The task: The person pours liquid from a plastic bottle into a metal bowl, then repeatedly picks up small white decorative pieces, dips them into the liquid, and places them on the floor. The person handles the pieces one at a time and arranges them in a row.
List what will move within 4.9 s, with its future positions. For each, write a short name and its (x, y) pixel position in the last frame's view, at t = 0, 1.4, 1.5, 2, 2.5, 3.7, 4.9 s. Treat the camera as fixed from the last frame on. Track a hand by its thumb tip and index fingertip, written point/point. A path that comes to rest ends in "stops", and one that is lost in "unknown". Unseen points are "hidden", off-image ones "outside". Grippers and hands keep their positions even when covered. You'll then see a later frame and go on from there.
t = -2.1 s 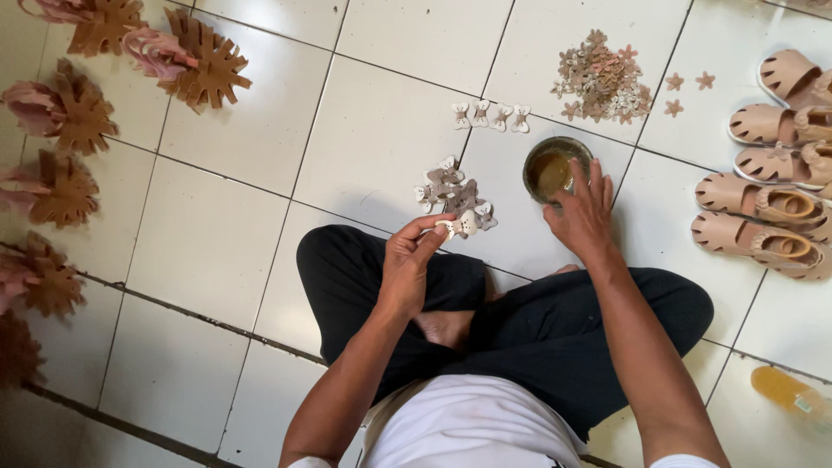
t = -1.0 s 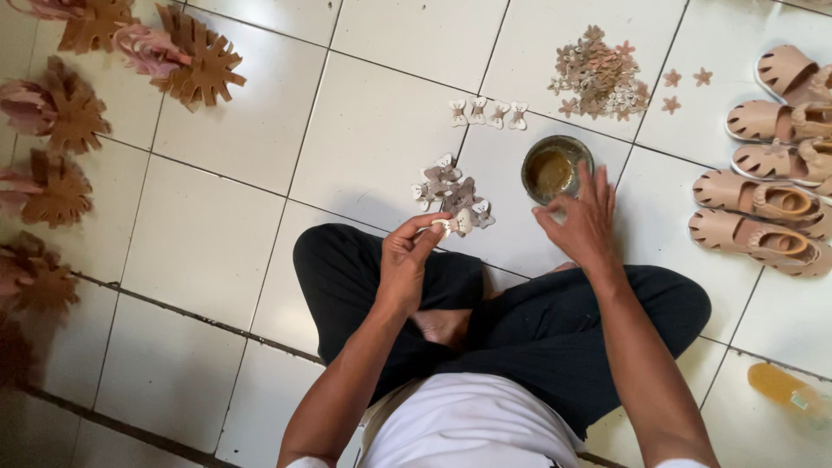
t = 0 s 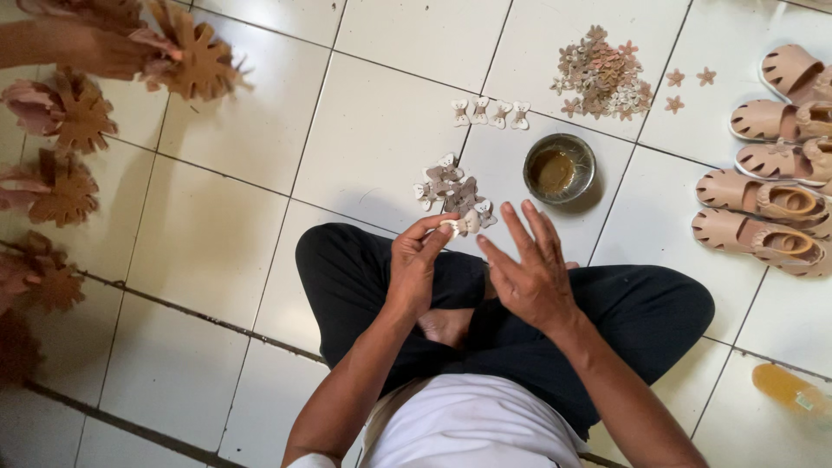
white bow-shaped decoration: (460, 225) (450, 228) (451, 229) (437, 169) (445, 113) stops
left hand: (451, 229)/(459, 217) (446, 225)/(457, 214) (448, 225)/(457, 216) (434, 164)/(434, 160) (446, 111)/(447, 104) (478, 231)/(477, 208) (480, 236)/(482, 231)
right hand: (493, 257)/(484, 236) (480, 253)/(460, 234) (479, 251)/(461, 232) (531, 226)/(532, 202) (533, 234)/(536, 210) (495, 218)/(500, 195) (493, 236)/(508, 187)

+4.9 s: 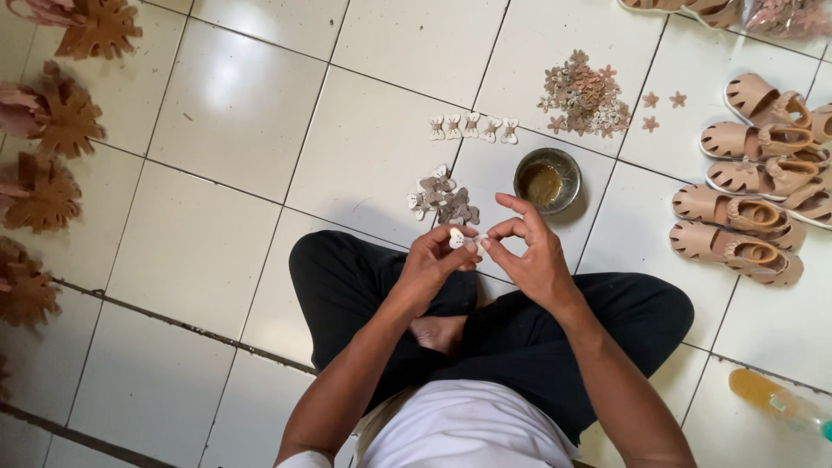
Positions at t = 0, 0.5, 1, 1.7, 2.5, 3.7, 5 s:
white bow-shaped decoration: (467, 241) (463, 236) (470, 242) (456, 236) (457, 237) (417, 144) (416, 128)
left hand: (472, 245)/(474, 240) (459, 239)/(469, 232) (462, 240)/(472, 235) (446, 238)/(455, 231) (445, 237)/(454, 238) (418, 144)/(421, 141) (437, 221)/(452, 227)
right hand: (486, 244)/(500, 197) (492, 255)/(482, 238) (489, 260)/(473, 244) (533, 220)/(541, 206) (516, 224)/(518, 221) (512, 252)/(511, 229) (474, 234)/(480, 205)

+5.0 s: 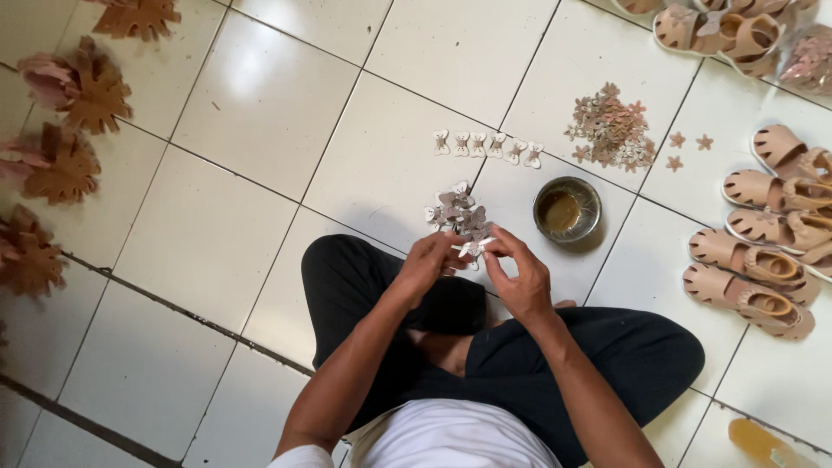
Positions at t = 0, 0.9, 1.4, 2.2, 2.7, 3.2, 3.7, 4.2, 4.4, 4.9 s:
white bow-shaped decoration: (473, 247) (464, 245) (472, 253) (476, 258) (470, 252) (465, 250) (469, 249) (455, 249) (458, 245) (467, 248)
small metal bowl: (567, 211) (567, 211) (567, 211) (567, 211) (567, 211) (565, 208) (566, 211) (532, 195) stops
left hand: (451, 236)/(465, 243) (454, 244)/(467, 239) (473, 254)/(480, 248) (469, 257)/(477, 248) (456, 255)/(464, 246) (456, 254)/(463, 245) (459, 251)/(468, 243) (446, 253)/(452, 245) (447, 248)/(453, 241) (459, 251)/(465, 242)
right hand: (487, 254)/(498, 226) (543, 242)/(553, 242) (497, 267)/(484, 250) (495, 274)/(486, 255) (549, 241)/(557, 233) (545, 229)/(554, 218) (544, 238)/(557, 227) (541, 212)/(580, 186) (529, 235)/(539, 228) (494, 271)/(482, 258)

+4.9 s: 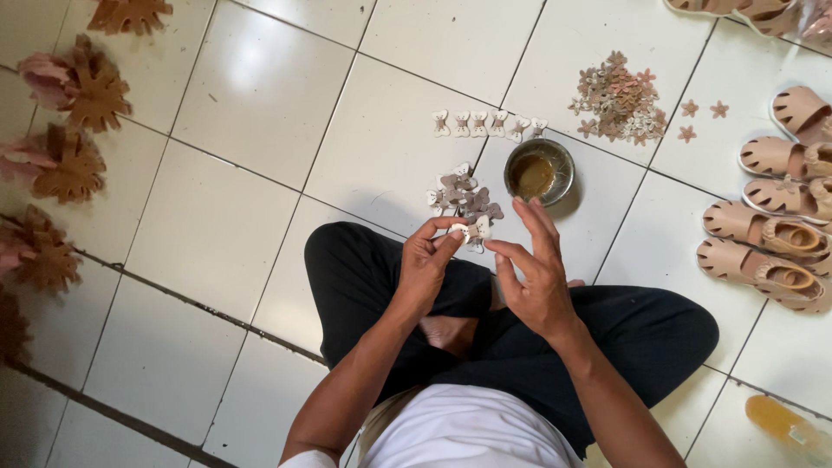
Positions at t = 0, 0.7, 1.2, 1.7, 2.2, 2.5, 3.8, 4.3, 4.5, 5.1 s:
white bow-shaped decoration: (471, 230) (455, 226) (468, 232) (463, 230) (458, 225) (447, 220) (425, 129) (422, 122) stops
white bow-shaped decoration: hidden hidden hidden hidden hidden hidden hidden hidden (471, 193) (475, 228)
left hand: (462, 234)/(468, 225) (446, 230)/(450, 231) (459, 233)/(468, 233) (456, 232)/(468, 232) (453, 228)/(464, 225) (443, 223)/(453, 221) (420, 126)/(428, 115) (408, 178)/(410, 165) (433, 201)/(433, 190) (465, 230)/(466, 222)
right hand: (497, 253)/(485, 239) (521, 202)/(541, 194) (489, 250)/(476, 236) (482, 254)/(464, 233) (477, 248)/(459, 227) (511, 227)/(517, 202) (506, 244)/(504, 220) (472, 195)/(465, 162) (468, 199)/(479, 165) (485, 227)/(496, 197)

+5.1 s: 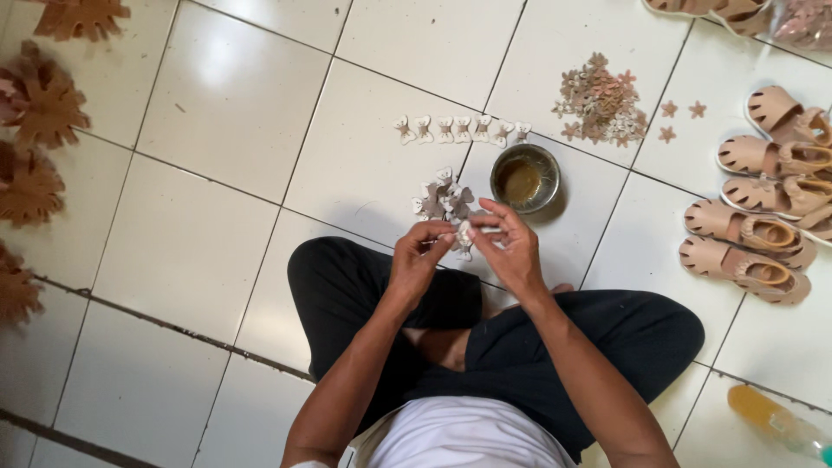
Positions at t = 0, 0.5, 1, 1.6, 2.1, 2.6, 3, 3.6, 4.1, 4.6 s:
white bow-shaped decoration: (463, 234) (426, 233) (452, 243) (471, 271) (467, 260) (445, 250) (411, 258) (435, 251) (443, 257) (446, 251)
left hand: (453, 237)/(453, 229) (421, 238)/(426, 230) (440, 244)/(452, 238) (462, 272)/(475, 266) (457, 259)/(467, 251) (434, 252)/(443, 240) (398, 259)/(407, 249) (422, 255)/(429, 243) (433, 259)/(443, 245) (432, 255)/(439, 244)
right hand: (473, 233)/(482, 202) (502, 212)/(520, 191) (489, 251)/(497, 221) (490, 262)/(507, 221) (492, 279)/(472, 270) (531, 241)/(528, 218) (522, 216)/(529, 202) (500, 251)/(494, 238) (469, 267)/(452, 252) (476, 276)/(463, 252)

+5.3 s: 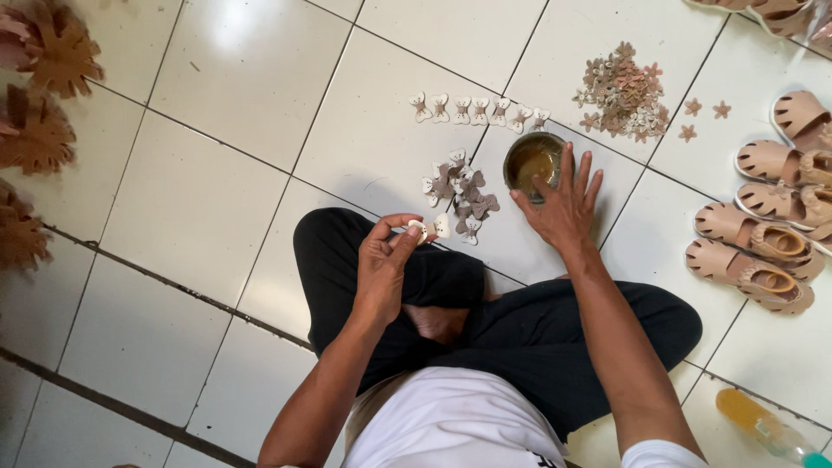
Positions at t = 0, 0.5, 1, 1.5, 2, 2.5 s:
white bow-shaped decoration: (429, 229) (447, 229) (442, 231) (438, 225) (404, 131) (405, 116)
left hand: (417, 229)/(421, 221) (432, 226)/(444, 222) (430, 229)/(444, 223) (424, 225)/(438, 221) (401, 123)/(402, 119) (400, 105)/(405, 102)
right hand: (514, 199)/(534, 183) (480, 254)/(466, 237) (463, 260)/(448, 243) (461, 263)/(449, 241) (504, 256)/(509, 221) (489, 248)/(492, 215)

